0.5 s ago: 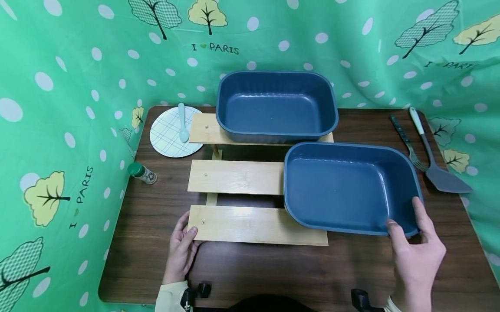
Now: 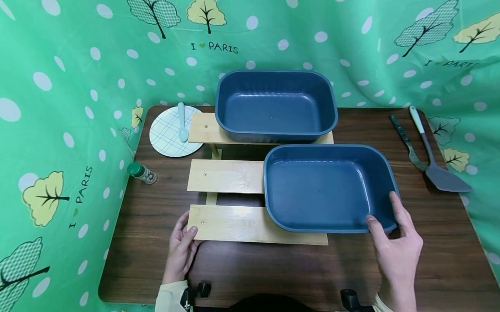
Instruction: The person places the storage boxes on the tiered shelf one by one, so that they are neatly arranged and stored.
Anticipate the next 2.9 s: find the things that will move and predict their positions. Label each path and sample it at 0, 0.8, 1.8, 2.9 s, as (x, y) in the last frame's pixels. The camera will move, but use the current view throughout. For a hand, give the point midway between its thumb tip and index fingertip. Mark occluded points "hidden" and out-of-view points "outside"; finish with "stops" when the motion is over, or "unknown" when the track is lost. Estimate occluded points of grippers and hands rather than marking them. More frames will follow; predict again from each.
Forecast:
blue plastic storage box: (330, 189) (302, 187) (285, 187) (281, 186)
right hand: (392, 203) (361, 199) (342, 198) (330, 205)

